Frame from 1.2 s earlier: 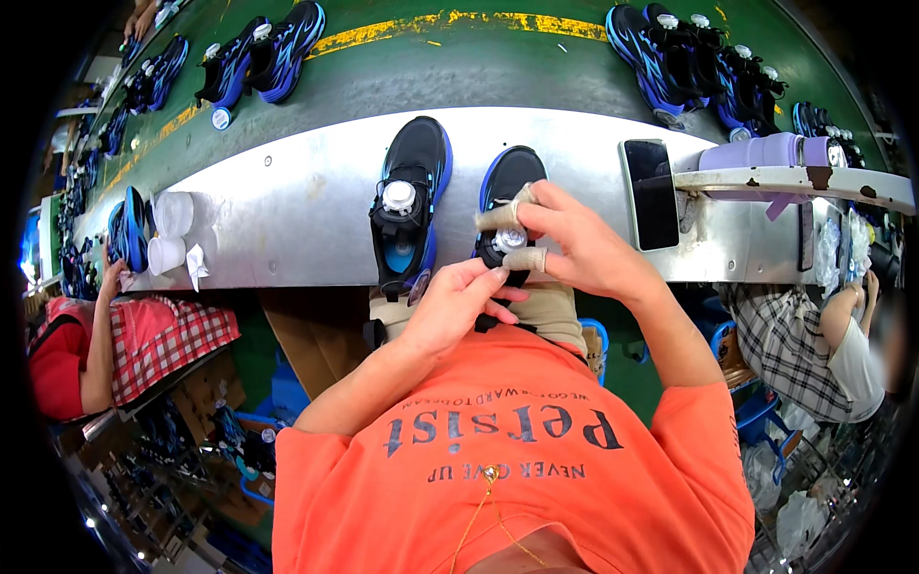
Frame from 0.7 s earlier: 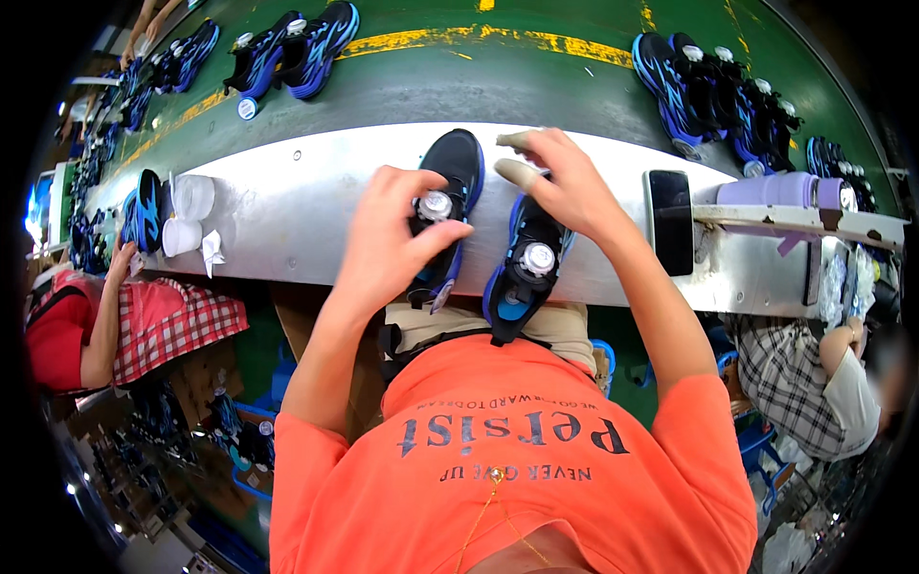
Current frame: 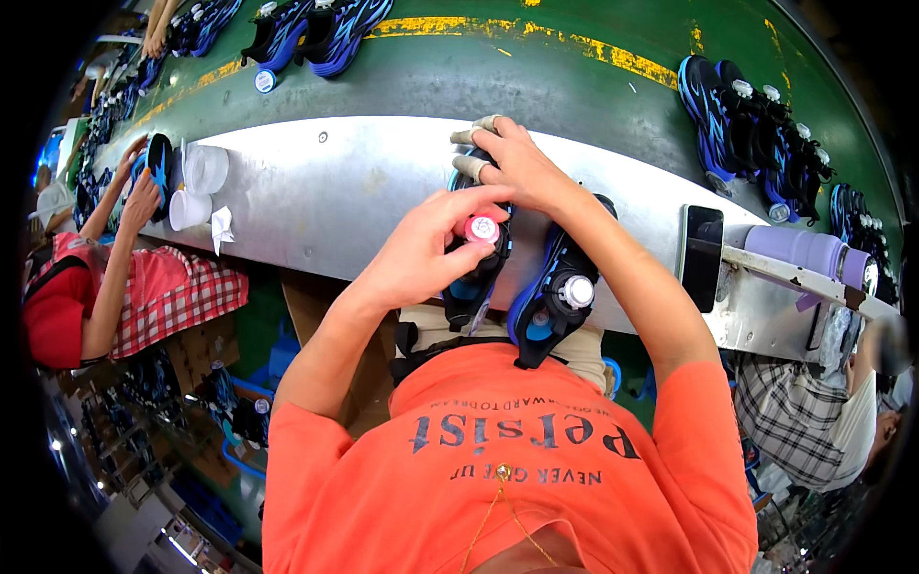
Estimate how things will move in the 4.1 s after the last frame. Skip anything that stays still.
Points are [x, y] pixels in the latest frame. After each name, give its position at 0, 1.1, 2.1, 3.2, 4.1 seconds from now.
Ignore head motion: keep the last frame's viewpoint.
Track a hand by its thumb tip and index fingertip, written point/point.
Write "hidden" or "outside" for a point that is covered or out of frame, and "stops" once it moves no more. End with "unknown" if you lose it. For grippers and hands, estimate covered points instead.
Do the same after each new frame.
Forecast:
black and blue sneaker with dial: [478, 237] [484, 238] [488, 227] [522, 203] [611, 12]
black and blue sneaker with dial: [561, 284] [561, 284] [561, 284] [585, 253] [697, 64]
pair of black and blue sneakers: [724, 119] [724, 119] [724, 119] [724, 119] [618, 164]
left hand: [502, 259]/[502, 207] [491, 266]/[498, 233] [469, 254]/[489, 256] [534, 273]/[523, 267] outside/[738, 533]
right hand: [466, 165]/[459, 139] [471, 169]/[463, 140] [499, 255]/[477, 222] [624, 169]/[610, 159] [594, 236]/[627, 221]

